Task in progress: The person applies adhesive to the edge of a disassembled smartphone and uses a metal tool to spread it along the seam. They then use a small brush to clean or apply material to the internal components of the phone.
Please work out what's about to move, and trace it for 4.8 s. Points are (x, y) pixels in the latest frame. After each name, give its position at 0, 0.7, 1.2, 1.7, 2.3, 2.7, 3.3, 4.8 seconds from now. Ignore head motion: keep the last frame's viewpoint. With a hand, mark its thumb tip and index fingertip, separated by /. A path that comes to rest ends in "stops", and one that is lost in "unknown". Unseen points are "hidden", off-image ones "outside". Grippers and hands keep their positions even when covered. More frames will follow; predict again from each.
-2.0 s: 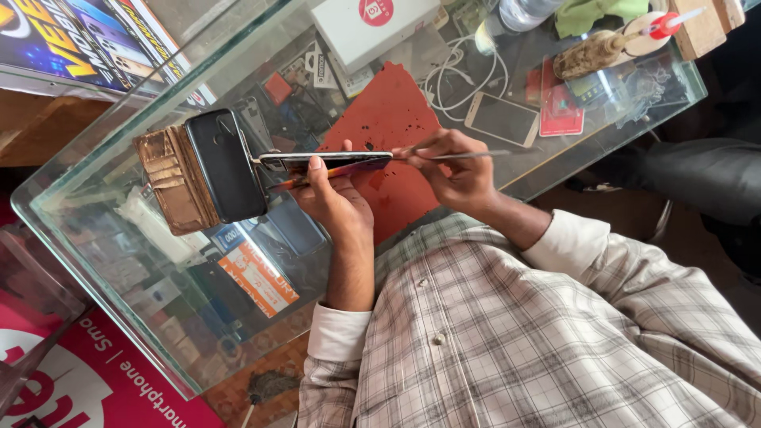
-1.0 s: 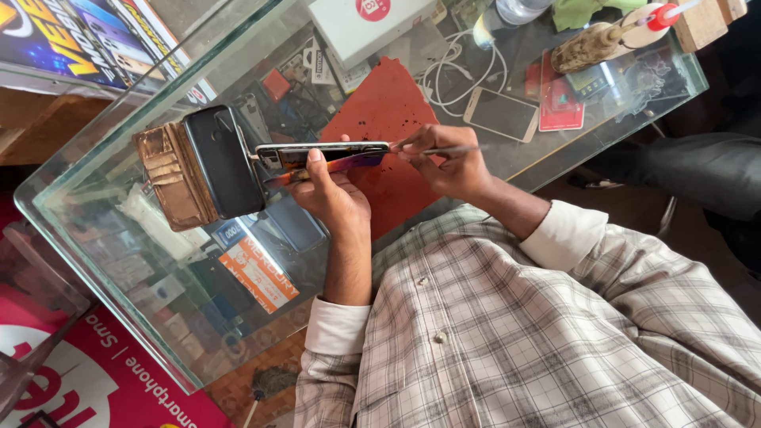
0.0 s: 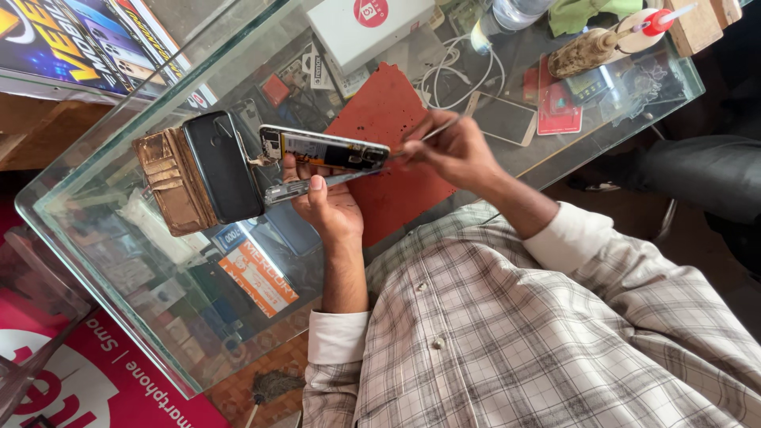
opened smartphone with orange battery: (325, 149) (375, 168) (479, 155) (467, 163) (485, 117) (410, 157) (402, 161) (435, 164)
phone back cover: (321, 183) (354, 219) (426, 200) (399, 210) (283, 191) (291, 215) stops
thin metal pry tool: (433, 132) (478, 84) stops
left hand: (321, 181)/(293, 150) (391, 232)/(357, 163) (455, 198)/(386, 145) (406, 185)/(390, 157) (317, 209)/(290, 192) (307, 246)/(262, 244) (396, 196)/(356, 162) (404, 196)/(368, 171)
right hand: (412, 143)/(417, 133) (445, 201)/(422, 161) (433, 192)/(419, 149) (419, 173)/(415, 158) (438, 148)/(439, 142) (395, 179)/(382, 188) (539, 131)/(530, 132) unknown

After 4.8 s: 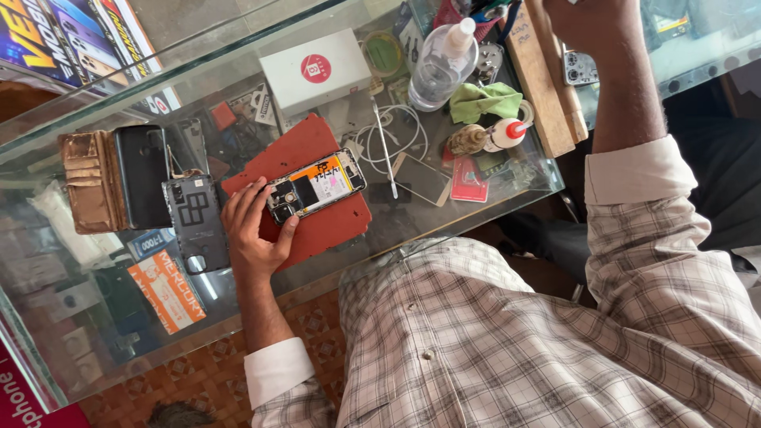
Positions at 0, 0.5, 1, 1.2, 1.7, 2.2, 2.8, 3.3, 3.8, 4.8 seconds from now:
opened smartphone with orange battery: (315, 188) (313, 187) (293, 175) (286, 170) (272, 168) (275, 176) (275, 176) (275, 176) (279, 178) (288, 175)
small orange screwdriver: hidden hidden hidden hidden hidden hidden (327, 211) (329, 192) (318, 191) (294, 189)
left hand: (297, 215)/(269, 189) (300, 219)/(272, 190) (289, 209)/(262, 180) (285, 206)/(258, 176) (284, 204)/(237, 171) (291, 208)/(239, 172) (281, 212)/(236, 175) (270, 209)/(242, 176) (292, 211)/(255, 175) (294, 211)/(286, 195)

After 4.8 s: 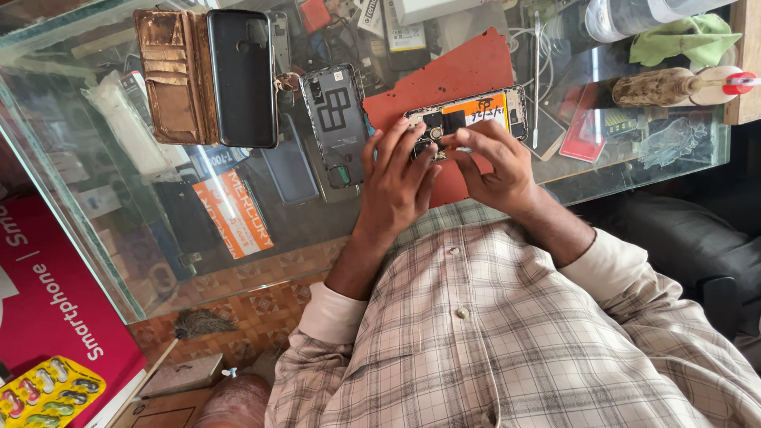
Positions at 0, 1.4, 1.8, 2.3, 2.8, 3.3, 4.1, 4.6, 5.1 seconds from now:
small orange screwdriver: (458, 139) (467, 133) (573, 83) (574, 97) (472, 113) (454, 128) (431, 216) (424, 204) (471, 119)
left hand: (434, 162)/(428, 142) (437, 160)/(431, 144) (441, 150)/(437, 148) (433, 146)/(425, 139) (350, 136)/(343, 132) (358, 143)/(351, 135) (430, 209)/(405, 198) (439, 214)/(412, 206) (445, 163)/(424, 126)
right hand: (450, 153)/(454, 135) (464, 143)/(482, 111) (553, 103)/(593, 56) (573, 94)/(587, 88) (466, 128)/(498, 97) (458, 143)/(465, 133) (452, 199)/(440, 193) (447, 200)/(435, 188) (462, 133)/(494, 104)

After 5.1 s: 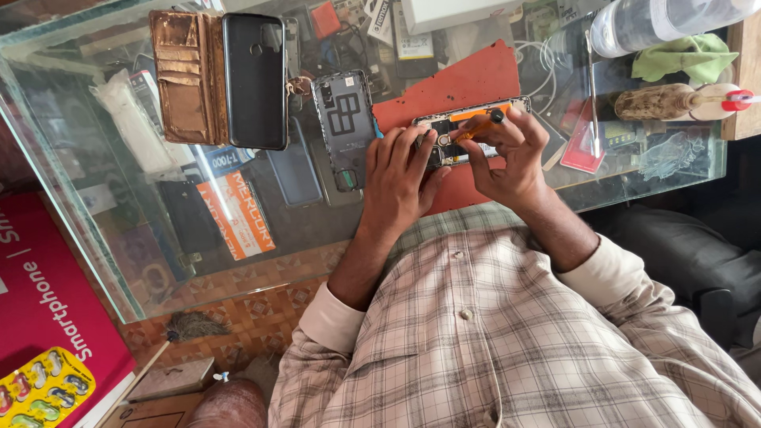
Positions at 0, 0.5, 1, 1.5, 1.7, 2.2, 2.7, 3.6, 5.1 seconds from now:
small orange screwdriver: (478, 127) (474, 135) (457, 140) (468, 130) (464, 185) (457, 212) (481, 125) (462, 143) (498, 114)
left hand: (450, 170)/(432, 132) (447, 168)/(429, 135) (445, 167)/(428, 136) (445, 168)/(428, 136) (440, 171)/(429, 137) (438, 168)/(430, 136) (448, 165)/(424, 128) (445, 163)/(424, 129) (460, 149)/(450, 139)
right hand: (468, 141)/(502, 114) (466, 144)/(491, 131) (450, 146)/(476, 137) (452, 141)/(479, 119) (455, 156)/(456, 149) (463, 197)/(440, 190) (471, 138)/(504, 116) (444, 148)/(471, 135) (484, 126)/(527, 89)

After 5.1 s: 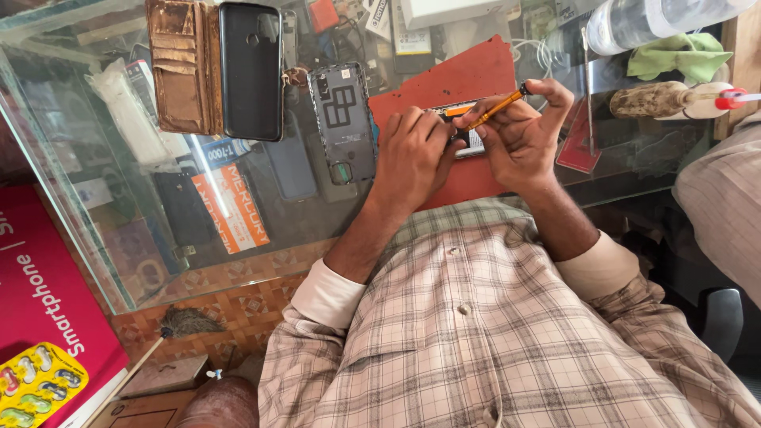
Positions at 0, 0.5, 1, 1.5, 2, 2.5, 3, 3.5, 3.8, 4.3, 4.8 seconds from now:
small orange screwdriver: (495, 109) (475, 111) (456, 123) (456, 123) (459, 123) (460, 113) (485, 103) (515, 177) (483, 182) (457, 194) (453, 195)
left hand: (457, 145)/(447, 134) (381, 135)/(376, 125) (360, 133)/(353, 107) (444, 161)/(435, 129) (446, 160)/(436, 131) (445, 160)/(436, 129) (447, 143)/(437, 124) (442, 124)/(437, 120) (446, 125)/(435, 116) (351, 134)/(344, 125) (349, 135)/(343, 122)
right hand: (481, 122)/(525, 84) (462, 128)/(496, 95) (443, 123)/(462, 111) (454, 130)/(470, 113) (452, 129)/(460, 117) (442, 125)/(468, 99) (473, 117)/(508, 89) (521, 182)/(529, 153) (480, 190)/(489, 134) (457, 203)/(445, 136) (455, 205)/(440, 139)

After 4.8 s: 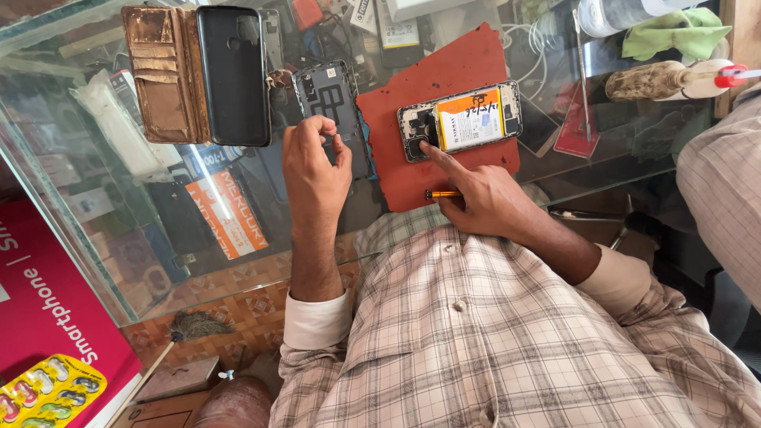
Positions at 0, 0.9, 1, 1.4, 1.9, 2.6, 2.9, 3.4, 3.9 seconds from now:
small orange screwdriver: (445, 194) (446, 195) (446, 195) (445, 196) (492, 118) (461, 92) (450, 102) (446, 89) (445, 98)
left hand: (335, 139)/(328, 126) (408, 152)/(412, 127) (410, 153)/(412, 126) (411, 154)/(412, 126) (410, 155)/(413, 122) stops
right hand: (448, 203)/(428, 138) (448, 205)/(428, 138) (449, 206)/(429, 138) (447, 205)/(427, 138) (482, 131)/(478, 121) (452, 102)/(478, 79) (426, 110)/(445, 97) (429, 101)/(448, 75) (437, 110)/(444, 92)

